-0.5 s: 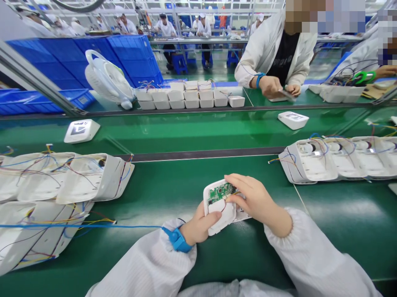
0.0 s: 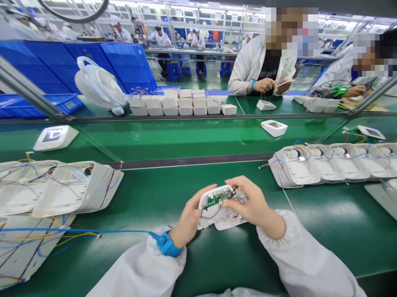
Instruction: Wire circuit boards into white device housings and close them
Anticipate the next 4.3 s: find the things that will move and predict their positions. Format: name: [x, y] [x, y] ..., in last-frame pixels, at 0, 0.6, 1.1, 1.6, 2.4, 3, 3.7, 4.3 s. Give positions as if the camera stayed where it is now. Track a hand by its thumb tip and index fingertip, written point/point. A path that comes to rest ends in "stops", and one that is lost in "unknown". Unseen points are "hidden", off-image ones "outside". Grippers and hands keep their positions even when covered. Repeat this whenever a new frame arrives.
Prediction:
white display panel with circuit board: [215, 204] [218, 198] [206, 196] [209, 200] [211, 199] [207, 199] [212, 199] [211, 198]
left hand: [199, 206]/[213, 189] [217, 207]/[215, 183] [209, 208]/[207, 184] [211, 222]/[207, 187] [210, 225]/[212, 189] [209, 226]/[210, 189] [212, 224]/[216, 190] [212, 221]/[213, 187]
right hand: [222, 202]/[224, 185] [222, 197]/[222, 180] [223, 204]/[226, 207] [214, 202]/[217, 201] [216, 202]/[217, 206] [217, 203]/[218, 206] [217, 203]/[219, 208] [220, 198]/[222, 204]

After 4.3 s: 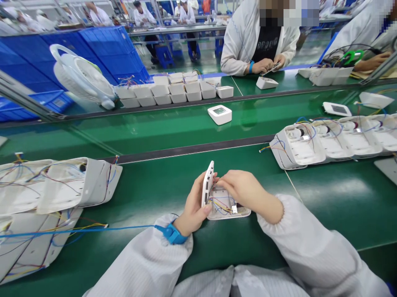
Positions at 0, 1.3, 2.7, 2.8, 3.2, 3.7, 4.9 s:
white display panel with circuit board: [208, 185] [217, 189] [222, 195] [219, 192] [215, 199] [216, 205] [209, 184]
white base housing with wires: [228, 205] [228, 205] [221, 205] [218, 202] [208, 186] [212, 189] [208, 191]
left hand: [209, 207]/[209, 174] [224, 211]/[215, 175] [228, 209]/[223, 179] [227, 206]/[221, 178] [211, 190]/[215, 180] [214, 195]/[215, 182] [196, 178]/[201, 172]
right hand: [218, 184]/[221, 190] [228, 188]/[227, 192] [222, 172]/[222, 163] [222, 171]/[222, 163] [221, 178]/[217, 170] [218, 182]/[219, 174] [220, 180]/[220, 158]

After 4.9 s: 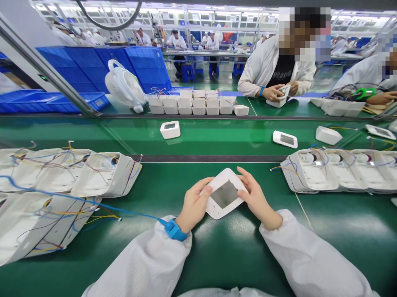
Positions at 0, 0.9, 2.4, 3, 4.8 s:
white display panel with circuit board: [225, 193] [225, 204] [192, 132] stops
white base housing with wires: [226, 199] [225, 196] [192, 139] stops
white display panel with circuit board: [285, 139] [285, 139] [285, 139] [234, 135] [174, 188]
left hand: [212, 186]/[215, 181] [230, 210]/[217, 184] [232, 212]/[233, 204] [228, 207]/[233, 203] [204, 181]/[211, 174]
right hand: [234, 191]/[235, 170] [228, 205]/[225, 189] [220, 148]/[220, 146] [245, 139]/[247, 138] unknown

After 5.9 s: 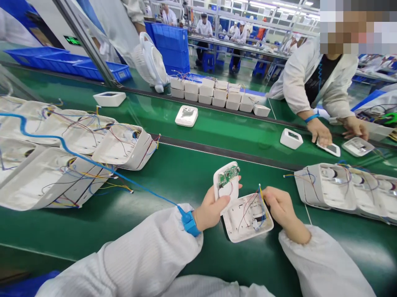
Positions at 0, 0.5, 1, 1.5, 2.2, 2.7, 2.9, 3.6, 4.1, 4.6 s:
white display panel with circuit board: [226, 186] [231, 191] [237, 196] [237, 195] [237, 197] [239, 199] [241, 199] [245, 190] [237, 190] [238, 190]
left hand: [231, 195]/[236, 180] [237, 202]/[243, 185] [240, 209]/[247, 194] [240, 208]/[246, 197] [242, 209]/[246, 206] [242, 210]/[248, 211] [238, 212]/[250, 197] [242, 218]/[242, 174] [234, 219]/[240, 180] [234, 220]/[239, 180]
right hand: [263, 192]/[262, 205] [243, 194]/[239, 196] [246, 198]/[246, 204] [246, 196]/[247, 203] [247, 194]/[250, 187] [246, 198]/[248, 179] [249, 198]/[254, 180] [252, 193]/[252, 178] [243, 205]/[240, 207] [237, 196]/[238, 198]

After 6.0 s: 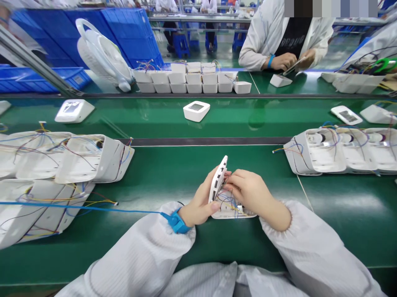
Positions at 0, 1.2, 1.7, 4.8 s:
white display panel with circuit board: [218, 180] [232, 183] [241, 196] hidden
left hand: [220, 207]/[224, 168] [235, 210]/[227, 168] [238, 231]/[241, 183] unknown
right hand: [226, 183]/[226, 187] [235, 186]/[234, 191] [243, 170]/[237, 169] unknown

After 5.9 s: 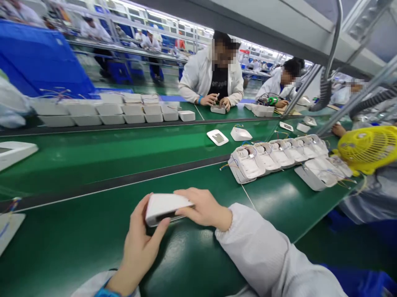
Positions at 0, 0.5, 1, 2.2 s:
white display panel with circuit board: [167, 217] [163, 167] [135, 143] [135, 143]
white base housing with wires: [167, 204] [165, 175] [134, 152] [134, 152]
white display panel with circuit board: [218, 137] [218, 137] [218, 137] [133, 209]
left hand: [166, 214]/[150, 194] [175, 220]/[178, 208] [177, 223]/[181, 214] [127, 204]/[138, 191]
right hand: [176, 211]/[173, 192] [189, 158]/[185, 166] [173, 164]/[170, 162] [160, 190]/[154, 187]

